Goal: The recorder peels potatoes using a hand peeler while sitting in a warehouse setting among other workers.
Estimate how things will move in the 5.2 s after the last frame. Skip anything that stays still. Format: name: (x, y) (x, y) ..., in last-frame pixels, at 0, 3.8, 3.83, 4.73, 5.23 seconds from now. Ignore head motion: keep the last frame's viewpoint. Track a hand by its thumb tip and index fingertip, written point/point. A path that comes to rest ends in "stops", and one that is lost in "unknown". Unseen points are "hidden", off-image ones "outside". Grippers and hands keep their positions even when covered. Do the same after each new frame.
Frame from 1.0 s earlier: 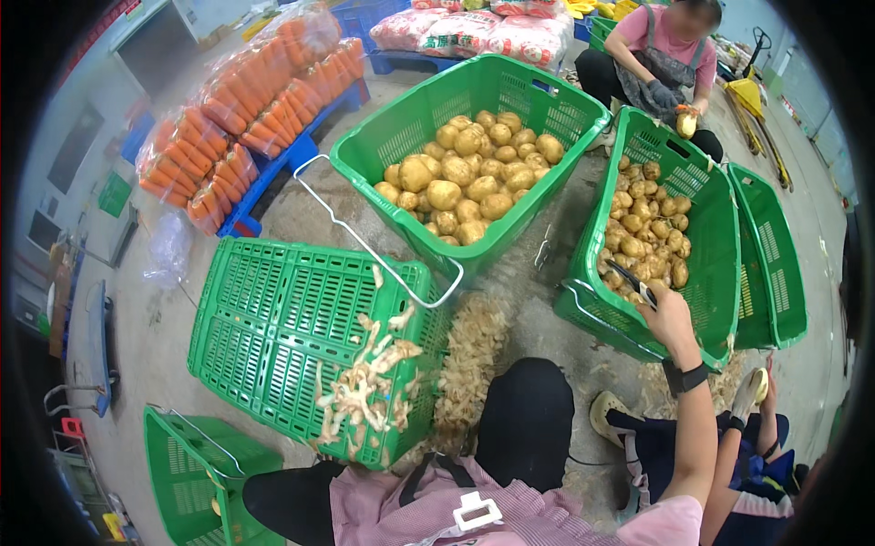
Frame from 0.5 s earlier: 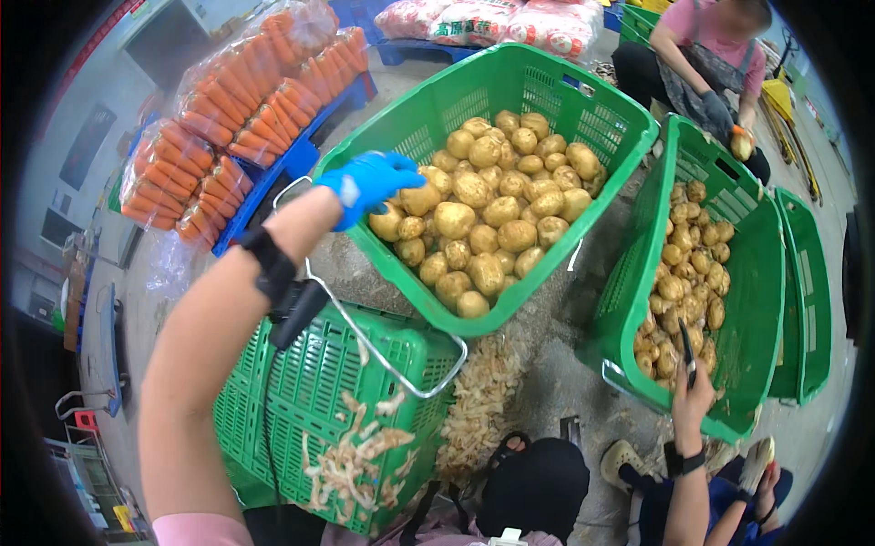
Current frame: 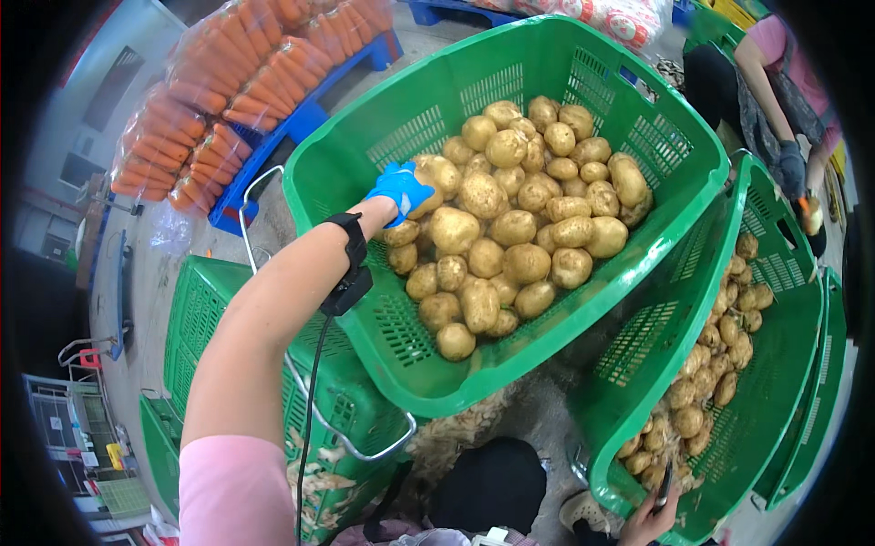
dark metal hand peeler: (664, 487) (698, 540) outside (315, 543) (329, 537)
large oval potato: (431, 182) (285, 482) (286, 501) (314, 521) (314, 524)
brown unpeeled potato: hidden (660, 527) (638, 537) hidden hidden
left hand: (434, 189)/(411, 162) (264, 492)/(254, 444) (275, 515)/(265, 468) (336, 541)/(289, 497) (334, 542)/(288, 505)
right hand: (664, 476)/(672, 463) (674, 538)/(668, 525) outside outside outside/(363, 545)

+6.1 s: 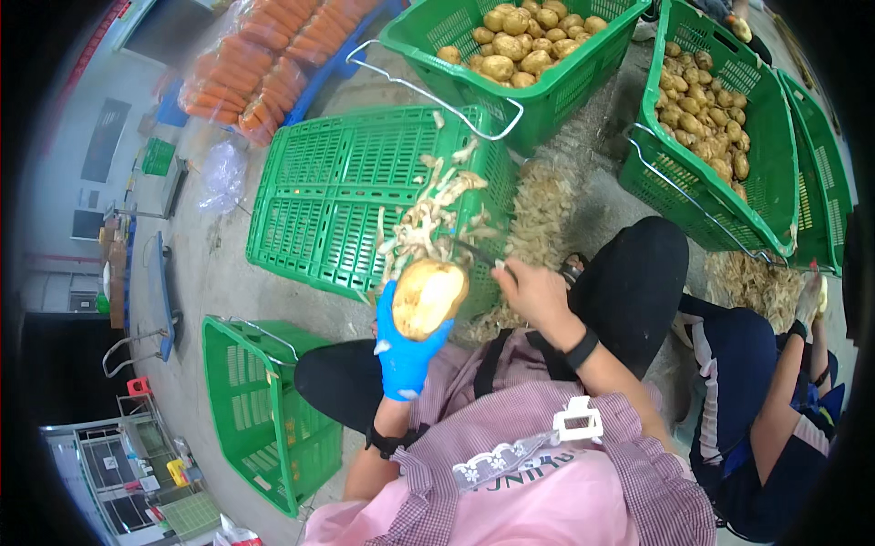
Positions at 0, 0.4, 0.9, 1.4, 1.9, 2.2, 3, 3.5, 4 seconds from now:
dark metal hand peeler: (481, 255) (453, 280) (461, 277) (477, 272) (443, 295) (444, 303) (459, 279) (457, 279) (429, 301)
large oval potato: (428, 298) (422, 306) (421, 308) (421, 309) (417, 313) (422, 311) (427, 313) (416, 312) (410, 294)
left hand: (455, 322)/(397, 282) (450, 333)/(393, 293) (443, 331)/(393, 291) (445, 334)/(394, 293) (445, 336)/(390, 297) (447, 339)/(393, 299) (457, 340)/(403, 295) (446, 339)/(389, 298) (434, 319)/(390, 278)
right hand: (494, 270)/(509, 273) (471, 296)/(490, 290) (481, 291)/(499, 291) (488, 286)/(507, 286) (462, 309)/(482, 306) (467, 316)/(489, 314) (478, 294)/(498, 292) (471, 293)/(485, 297) (449, 312)/(471, 304)

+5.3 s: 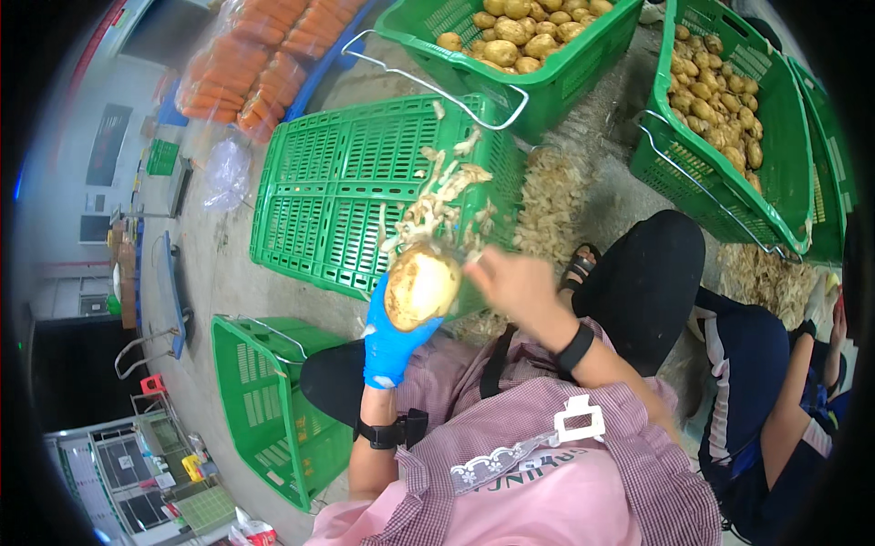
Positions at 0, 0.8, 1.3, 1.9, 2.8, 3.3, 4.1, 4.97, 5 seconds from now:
dark metal hand peeler: (458, 253) (468, 245) (453, 255) (470, 241) (472, 231) (459, 239) (442, 266) (475, 256) (471, 263)
large oval potato: (421, 285) (448, 269) (448, 266) (438, 268) (438, 258) (415, 265) (405, 286) (426, 290) (426, 290)
left hand: (442, 318)/(402, 271) (472, 291)/(425, 256) (475, 295)/(413, 253) (467, 296)/(418, 244) (471, 291)/(399, 231) (452, 279)/(379, 243) (431, 303)/(376, 273) (456, 315)/(398, 276) (455, 316)/(397, 276)
right hand: (471, 267)/(493, 263) (486, 257)/(514, 254) (475, 263)/(494, 255) (489, 251)/(508, 253) (491, 249)/(497, 238) (479, 252)/(482, 245) (463, 284)/(477, 280) (490, 269)/(511, 268) (487, 275)/(508, 274)

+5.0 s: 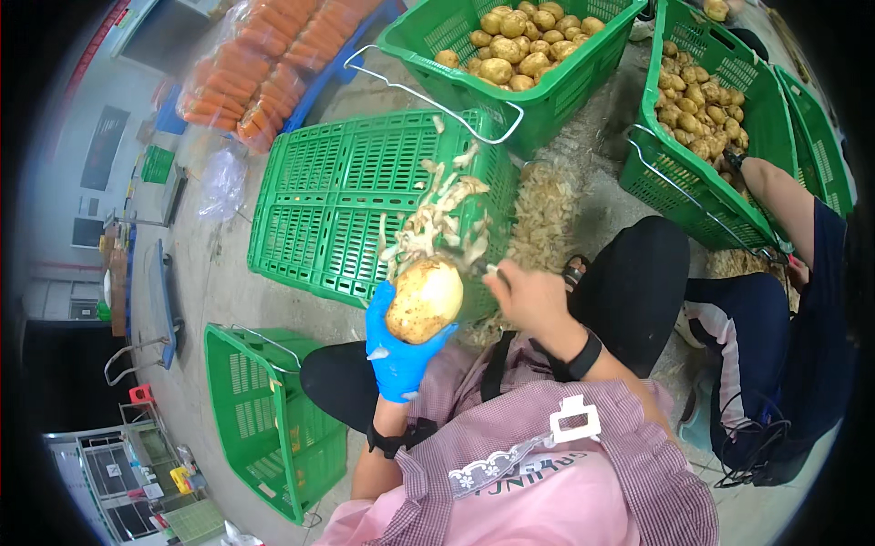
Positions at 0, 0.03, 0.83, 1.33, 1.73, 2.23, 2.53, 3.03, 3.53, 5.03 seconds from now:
dark metal hand peeler: (472, 266) (468, 273) (436, 302) (507, 238) (502, 239) (470, 294) (496, 262) (474, 263) (492, 253) (422, 318)
large oval potato: (424, 300) (424, 300) (425, 302) (435, 300) (431, 303) (447, 305) (450, 301) (424, 300) (425, 303) (422, 293)
left hand: (453, 324)/(396, 287) (453, 325)/(395, 287) (455, 329)/(392, 290) (463, 328)/(399, 289) (459, 327)/(394, 284) (472, 328)/(410, 287) (474, 328)/(414, 287) (449, 327)/(389, 288) (453, 319)/(393, 288) (444, 323)/(393, 284)
right hand: (487, 278)/(507, 277) (484, 284)/(504, 283) (464, 315)/(487, 307) (517, 251)/(537, 253) (511, 258)/(530, 262) (486, 305)/(510, 303) (500, 277)/(523, 280) (490, 275)/(507, 279) (506, 266)/(528, 270) (447, 328)/(469, 317)

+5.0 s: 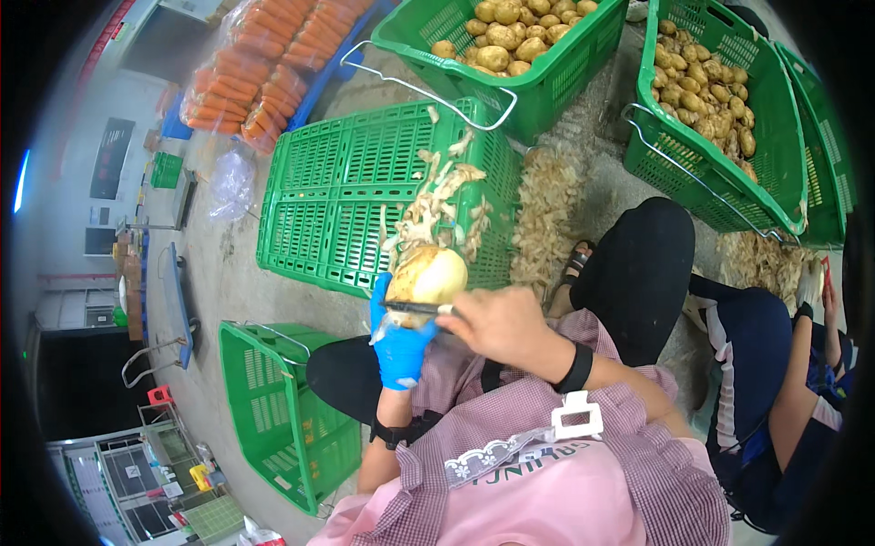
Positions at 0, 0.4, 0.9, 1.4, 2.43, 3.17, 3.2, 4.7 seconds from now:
dark metal hand peeler: (424, 308) (437, 308) (455, 266) (470, 254) (494, 240) (466, 200) (454, 205) (485, 227)
large oval potato: (427, 284) (441, 290) (434, 281) (430, 292) (450, 289) (458, 269) (454, 275) (437, 272)
left hand: (449, 313)/(398, 275) (466, 320)/(411, 281) (461, 305)/(402, 269) (454, 311)/(400, 277) (464, 316)/(410, 273) (470, 298)/(423, 255) (473, 303)/(423, 256) (465, 297)/(422, 251)
right hand: (449, 318)/(471, 306) (463, 315)/(488, 311) (472, 281)/(496, 278) (485, 265)/(514, 264) (503, 259)/(530, 261) (477, 219)/(481, 227) (468, 227)/(475, 233) (504, 241)/(510, 233)

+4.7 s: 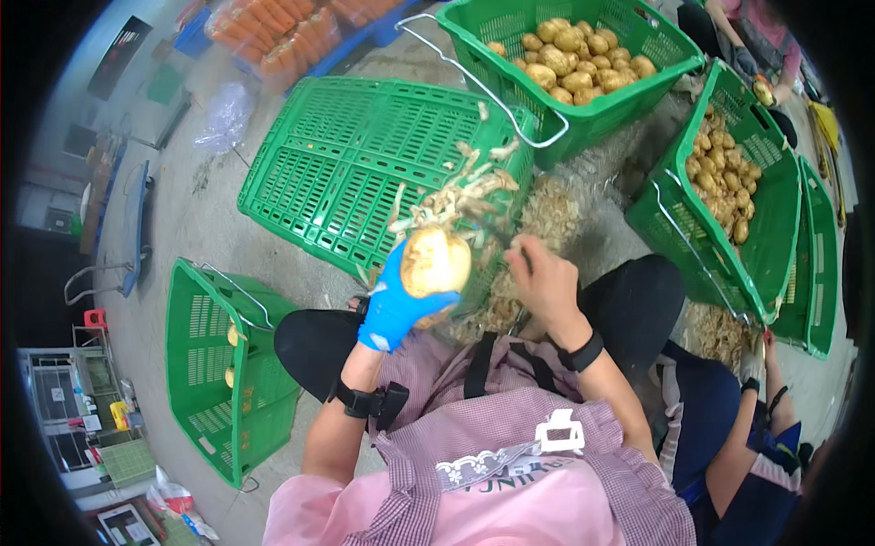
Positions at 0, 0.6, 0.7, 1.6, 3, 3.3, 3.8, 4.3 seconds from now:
dark metal hand peeler: (498, 233) (471, 244) (469, 246) (453, 282) (511, 225) (486, 216) (460, 243) (515, 76)
large oval potato: (435, 263) (429, 272) (424, 277) (443, 259) (450, 250) (445, 242) (470, 184) (472, 134)
left hand: (459, 296)/(421, 238) (450, 309)/(411, 248) (450, 314)/(407, 250) (462, 293)/(431, 238) (467, 278)/(425, 218) (458, 275)/(419, 217) (444, 267)/(402, 212) (481, 158)/(437, 123)
right hand: (512, 252)/(520, 245) (485, 253)/(496, 250) (484, 263)/(496, 259) (485, 286)/(493, 281) (526, 241)/(542, 246) (503, 233)/(522, 240) (479, 258)/(498, 258) (521, 91)/(523, 102)

